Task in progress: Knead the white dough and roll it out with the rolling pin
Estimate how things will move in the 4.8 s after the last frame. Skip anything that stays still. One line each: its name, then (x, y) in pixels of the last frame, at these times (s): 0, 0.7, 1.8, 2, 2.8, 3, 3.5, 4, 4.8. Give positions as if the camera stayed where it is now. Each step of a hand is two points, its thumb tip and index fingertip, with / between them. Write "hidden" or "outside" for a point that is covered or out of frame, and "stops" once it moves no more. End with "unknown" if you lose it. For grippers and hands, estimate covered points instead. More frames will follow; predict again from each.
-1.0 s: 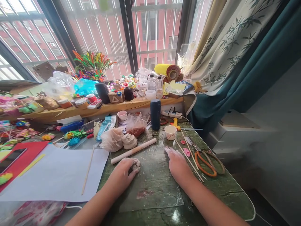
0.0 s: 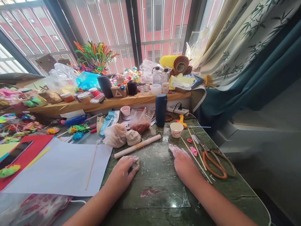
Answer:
small white dough ball: (135, 164) (143, 154) (177, 176) (176, 179) (152, 190) (144, 186) (139, 166) (144, 148) (159, 159)
left hand: (137, 168)/(139, 162) (144, 157)/(147, 155) (173, 184)/(181, 180) (175, 186)/(182, 184) (152, 198)/(154, 201) (147, 193)/(152, 188) (142, 152)/(142, 161) (144, 141)/(148, 148) (147, 154)/(153, 152)
right hand: (179, 160)/(170, 148) (178, 159)/(170, 148) (180, 157)/(171, 147) (179, 157)/(171, 147) (179, 159)/(170, 148) (179, 159)/(170, 147) (179, 159)/(170, 147) (175, 157)/(171, 147) (160, 141)/(161, 156)

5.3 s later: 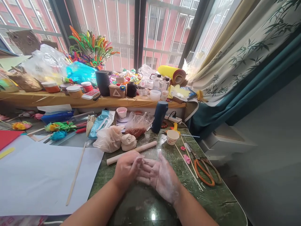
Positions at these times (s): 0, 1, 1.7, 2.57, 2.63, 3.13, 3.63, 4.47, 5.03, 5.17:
small white dough ball: (137, 164) (137, 152) (155, 165) (155, 166) (156, 166) (153, 166) (157, 167) (154, 168) (155, 169) (160, 172)
left hand: (142, 156)/(144, 164) (146, 151)/(143, 156) (160, 166)/(159, 168) (154, 161)/(157, 165) (155, 163)/(158, 166) (153, 161)/(154, 168) (157, 173)/(162, 160) (157, 171)/(160, 164) (158, 174)/(159, 154) (148, 157)/(152, 153)
right hand: (157, 151)/(140, 162) (162, 154)/(165, 172) (161, 158)/(159, 168) (158, 155)/(157, 169) (159, 155)/(159, 169) (157, 163)/(151, 165) (159, 156)/(153, 153) (157, 160)/(151, 160) (158, 154)/(152, 158) (160, 152)/(159, 165)

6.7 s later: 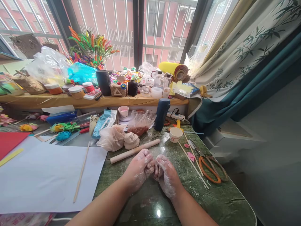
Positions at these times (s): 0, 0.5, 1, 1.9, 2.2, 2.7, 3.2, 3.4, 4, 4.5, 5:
small white dough ball: (159, 168) (159, 167) (159, 167) (160, 168) (161, 167) (161, 166) (160, 166) (159, 166) (161, 167) (152, 161) (146, 155)
left hand: (154, 154)/(148, 159) (156, 161)/(151, 160) (158, 162)/(153, 162) (157, 161)/(152, 162) (157, 161)/(152, 162) (157, 161)/(152, 161) (156, 159)/(152, 160) (155, 158)/(152, 158) (150, 147)/(143, 163) (157, 166)/(158, 154) (152, 155)/(151, 159)
right hand: (157, 158)/(159, 167) (156, 160)/(158, 166) (156, 161)/(158, 167) (155, 166)/(159, 166) (155, 167)/(159, 166) (153, 168)/(158, 166) (152, 167)/(158, 166) (155, 158)/(156, 164) (162, 152)/(158, 163) (164, 149)/(150, 153) (161, 154)/(155, 158)

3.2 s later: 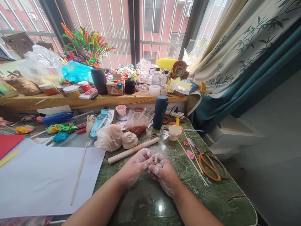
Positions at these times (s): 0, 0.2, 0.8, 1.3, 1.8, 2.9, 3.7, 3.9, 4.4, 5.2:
small white dough ball: (159, 166) (158, 166) (159, 167) (151, 161) (144, 155) (164, 167) (150, 164) (160, 153) (155, 164) hidden
left hand: (154, 160)/(150, 160) (153, 158)/(150, 158) (148, 147)/(141, 163) (156, 166)/(157, 154) (150, 155)/(150, 159) (147, 152)/(150, 155) (157, 174)/(157, 152) (146, 152)/(148, 147) (142, 147)/(145, 147) (125, 144)/(129, 145)
right hand: (150, 167)/(156, 166) (153, 157)/(155, 164) (160, 151)/(157, 163) (162, 149)/(148, 153) (160, 154)/(153, 157) (163, 150)/(160, 160) (153, 162)/(152, 155) (158, 155)/(158, 148) (156, 154)/(154, 155) (135, 161)/(141, 163)

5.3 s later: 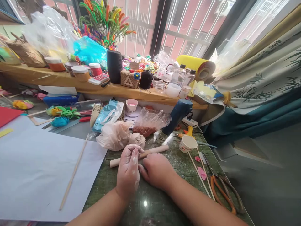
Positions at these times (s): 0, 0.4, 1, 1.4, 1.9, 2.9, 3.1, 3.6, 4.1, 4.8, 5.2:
small white dough ball: hidden hidden (161, 175) (165, 177) (176, 177) (196, 134) (192, 138) (188, 140) (180, 148) (164, 166) (173, 168)
left hand: (135, 149)/(139, 151) (139, 150)/(143, 155) (154, 161)/(154, 166) (158, 165)/(157, 167) (154, 160)/(156, 163) (156, 161)/(156, 166) (155, 161)/(157, 167) (155, 160)/(156, 166) (155, 160)/(156, 166) (163, 174)/(161, 170) (150, 154)/(152, 153)
right hand: (139, 167)/(146, 170) (144, 158)/(147, 165) (163, 187)/(160, 173) (165, 175)/(165, 169) (181, 160)/(178, 173) (193, 139)/(193, 131) (192, 143)/(191, 138) (190, 144)/(193, 141) (199, 134)/(194, 132) (172, 167)/(164, 160) (173, 166)/(174, 157)

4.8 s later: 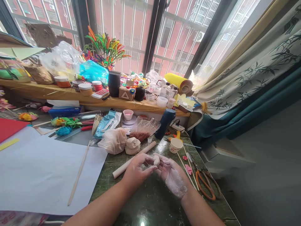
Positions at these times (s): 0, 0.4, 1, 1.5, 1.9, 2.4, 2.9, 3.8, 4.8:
small white dough ball: (156, 161) (163, 161) (155, 171) (163, 162) (155, 176) (155, 174) (194, 164) (150, 176) (143, 166)
paper cup: (176, 145) (176, 145) (176, 145) (176, 145) (176, 145) (176, 145) (176, 145) (176, 145) (170, 141)
left hand: (156, 167)/(154, 164) (145, 152)/(146, 152) (145, 151)/(147, 155) (145, 153)/(148, 157) (146, 153)/(148, 158) (147, 154)/(148, 158) (148, 155)/(150, 159) (157, 179)/(155, 180) (149, 156)/(149, 164)
right hand: (161, 159)/(156, 156) (162, 158)/(164, 153) (161, 175)/(161, 163) (164, 167)/(163, 160) (167, 179)/(164, 171) (155, 180)/(153, 172) (184, 172)/(181, 156) (175, 148)/(185, 139) (169, 147)/(171, 149)

